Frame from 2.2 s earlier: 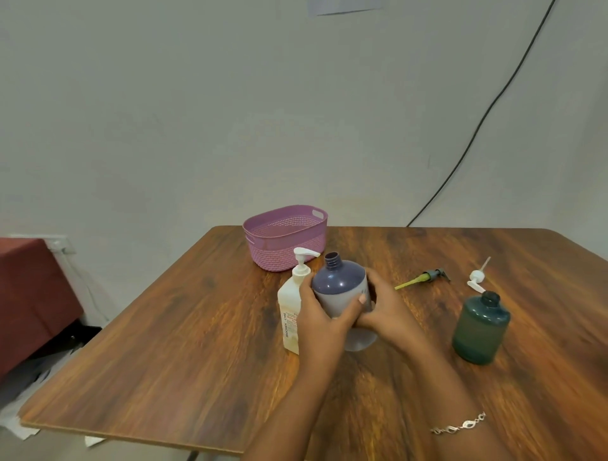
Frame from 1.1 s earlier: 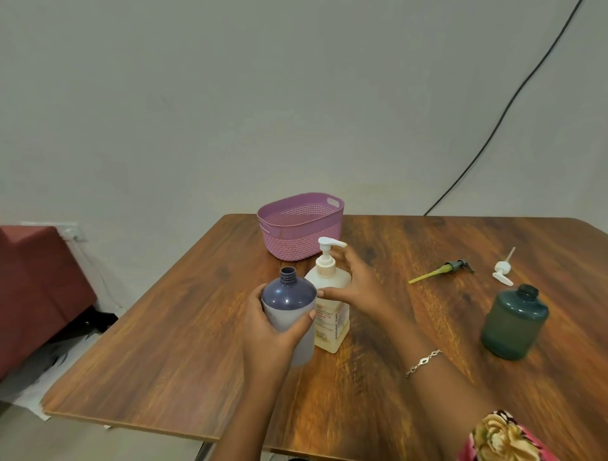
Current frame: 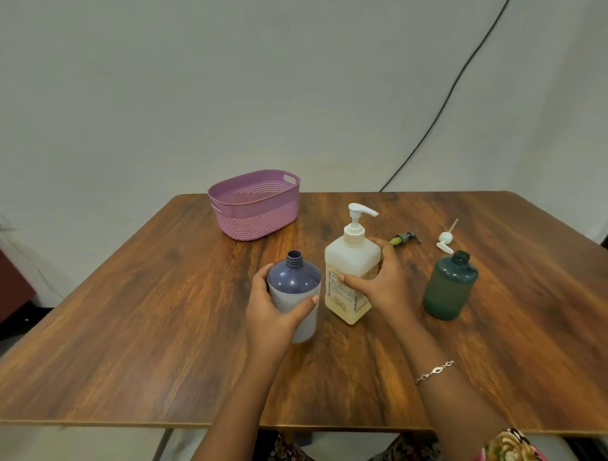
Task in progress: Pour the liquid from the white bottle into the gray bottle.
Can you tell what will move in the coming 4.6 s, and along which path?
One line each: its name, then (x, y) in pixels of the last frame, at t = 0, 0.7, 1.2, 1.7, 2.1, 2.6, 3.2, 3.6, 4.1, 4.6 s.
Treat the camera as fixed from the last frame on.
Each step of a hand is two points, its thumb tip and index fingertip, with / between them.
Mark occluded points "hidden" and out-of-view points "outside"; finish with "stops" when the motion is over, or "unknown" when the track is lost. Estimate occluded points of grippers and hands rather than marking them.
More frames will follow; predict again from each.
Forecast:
gray bottle with purple top: (295, 296) (345, 291) (353, 273) (357, 276) (358, 280) (357, 271) (358, 268) stops
white pump bottle: (351, 273) (396, 278) stops
left hand: (318, 298)/(278, 259) (370, 292)/(326, 257) (378, 279)/(335, 241) (381, 282)/(341, 240) (390, 282)/(347, 240) (384, 270)/(346, 228) (383, 264)/(350, 221) (385, 260)/(353, 217) (384, 262)/(350, 219) (382, 264)/(353, 225)
right hand: (342, 275)/(366, 238) (369, 281)/(412, 254) (396, 247)/(411, 201) (409, 221)/(395, 213) (386, 213)/(393, 216) (428, 217)/(403, 205) (415, 224)/(399, 215) (413, 228)/(400, 216) stops

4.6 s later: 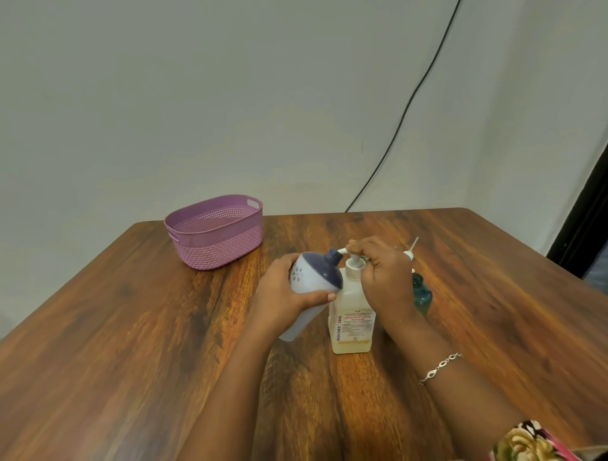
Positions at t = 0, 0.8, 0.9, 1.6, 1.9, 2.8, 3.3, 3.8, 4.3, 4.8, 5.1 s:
left hand: (334, 292)/(305, 252) (324, 291)/(298, 250) (323, 291)/(298, 249) (325, 295)/(298, 255) (325, 294)/(299, 255) (328, 301)/(302, 260) (328, 300)/(305, 262) (327, 302)/(307, 262) (331, 299)/(313, 260) (333, 298)/(317, 259) (332, 295)/(311, 256)
right hand: (362, 252)/(349, 246) (364, 243)/(348, 239) (364, 248)/(349, 244) (364, 251)/(349, 249) (365, 243)/(347, 247) (366, 239)/(350, 243) (368, 242)/(351, 244) (367, 244)/(350, 246) (368, 247)/(350, 250) (371, 249)/(351, 249) (370, 242)/(352, 241)

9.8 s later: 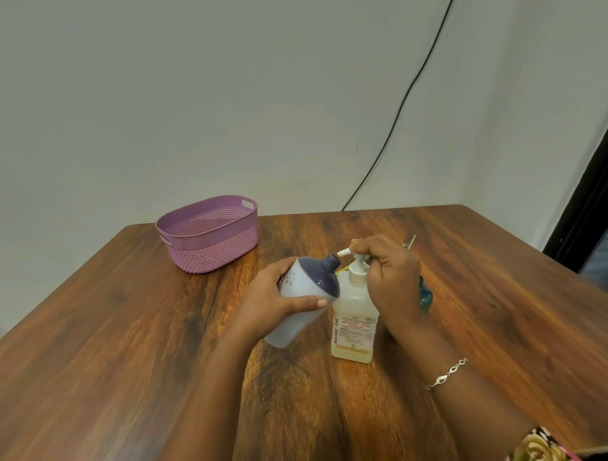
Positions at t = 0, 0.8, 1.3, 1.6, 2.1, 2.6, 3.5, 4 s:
right hand: (372, 245)/(351, 242) (374, 252)/(352, 250) (373, 254)/(353, 248) (372, 247)/(353, 242) (373, 246)/(351, 242) (364, 244)/(351, 246) (369, 266)/(351, 257) (372, 262)/(348, 251)

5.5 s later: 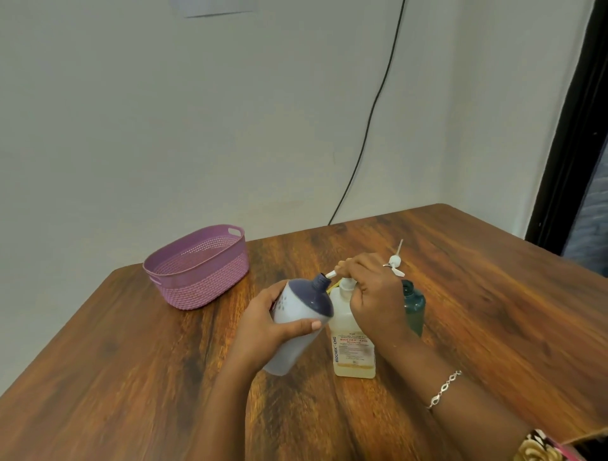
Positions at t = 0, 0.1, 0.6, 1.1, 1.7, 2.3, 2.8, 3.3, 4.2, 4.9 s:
left hand: (322, 325)/(301, 282) (322, 325)/(303, 282) (322, 326)/(308, 286) (320, 324)/(306, 287) (319, 325)/(304, 286) (320, 326)/(307, 287) (319, 326)/(306, 288) (318, 326)/(306, 288) (321, 326)/(311, 290) (322, 326)/(311, 289)

